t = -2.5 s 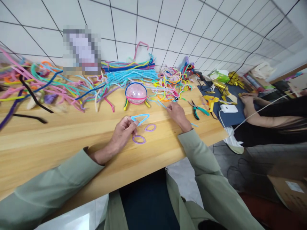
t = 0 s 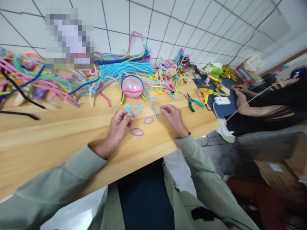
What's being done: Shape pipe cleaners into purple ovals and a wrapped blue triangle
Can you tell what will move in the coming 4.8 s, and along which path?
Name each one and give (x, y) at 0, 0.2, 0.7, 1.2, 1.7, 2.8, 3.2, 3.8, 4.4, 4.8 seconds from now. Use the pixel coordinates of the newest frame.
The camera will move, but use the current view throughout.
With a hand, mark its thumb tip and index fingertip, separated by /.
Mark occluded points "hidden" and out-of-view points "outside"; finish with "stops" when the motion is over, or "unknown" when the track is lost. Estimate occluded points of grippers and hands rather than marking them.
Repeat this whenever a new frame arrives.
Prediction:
yellow hot glue gun: (206, 93) (206, 93) (206, 93) (212, 86) (220, 76) (155, 102) stops
right hand: (161, 109)/(160, 109) (174, 112)/(172, 111) (198, 105)/(197, 106) unknown

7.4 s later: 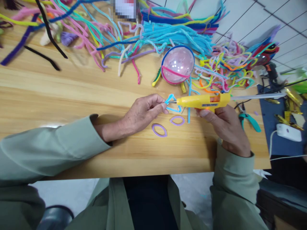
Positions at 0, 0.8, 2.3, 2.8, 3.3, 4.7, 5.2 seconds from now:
yellow hot glue gun: (206, 101) (206, 101) (206, 101) (207, 101) (208, 101) (217, 99) outside
right hand: (198, 110)/(195, 111) (198, 111)/(195, 111) (198, 111)/(196, 112) (198, 111)/(196, 110) (199, 110)/(196, 110) (212, 108)/(206, 117) outside

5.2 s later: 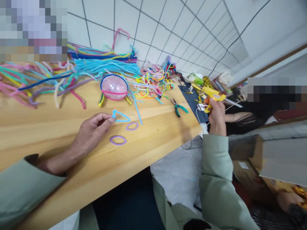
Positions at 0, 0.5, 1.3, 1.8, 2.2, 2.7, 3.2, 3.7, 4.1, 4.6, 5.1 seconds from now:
light blue pipe cleaner triangle: (119, 117) (119, 117) (117, 113) (117, 113) (117, 114) (119, 116) (122, 118) (124, 119) stops
long light blue pipe cleaner: (136, 107) (136, 107) (136, 107) (136, 107) (144, 107) (167, 88) (152, 88) (144, 82) (146, 86) (147, 88) (148, 91)
yellow hot glue gun: (213, 95) (191, 107) stops
left hand: (113, 120)/(113, 122) (114, 120)/(113, 123) (111, 117)/(109, 121) (112, 117)/(110, 121) (113, 117)/(110, 122) (116, 120)/(112, 123) (118, 121)/(116, 124) (119, 122)/(119, 123) stops
right hand: (208, 96)/(206, 100) (188, 107)/(190, 110) (140, 127)/(137, 126) (142, 115)/(142, 118) (154, 123)/(155, 119) (155, 120)/(157, 125) (123, 106)/(129, 106) (121, 112)/(127, 107) (120, 113)/(126, 108) stops

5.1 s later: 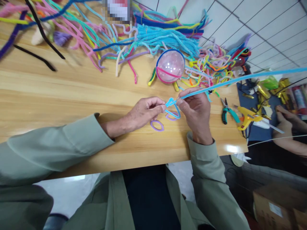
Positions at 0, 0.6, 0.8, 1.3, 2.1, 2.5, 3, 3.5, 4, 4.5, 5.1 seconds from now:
long light blue pipe cleaner: (234, 81) (233, 84) (233, 81) (233, 85) (231, 88) (232, 88) (232, 88) (234, 84) (235, 82) (231, 77) (223, 75)

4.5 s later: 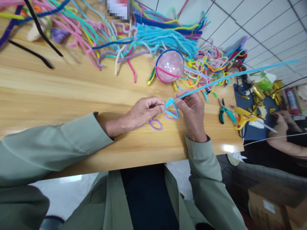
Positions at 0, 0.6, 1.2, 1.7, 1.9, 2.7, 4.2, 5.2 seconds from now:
light blue pipe cleaner triangle: (171, 109) (171, 111) (171, 117) (173, 119) (175, 103) (173, 100) (169, 100) (172, 104)
long light blue pipe cleaner: (229, 77) (221, 75) (203, 72) (189, 61) (160, 47) (105, 74) (100, 75) (82, 77)
left hand: (166, 110)/(165, 111) (167, 112)/(165, 112) (172, 112)/(166, 113) (172, 115)/(163, 114) (170, 103)/(162, 104) (167, 107)/(161, 106) (166, 108)/(160, 108) (175, 114)/(165, 114)
right hand: (172, 98)/(177, 96) (172, 100)/(176, 98) (167, 106)/(172, 102) (170, 108)/(168, 104) (181, 104)/(174, 98) (167, 109)/(176, 115) (168, 104)/(171, 107) (166, 107)/(166, 108)

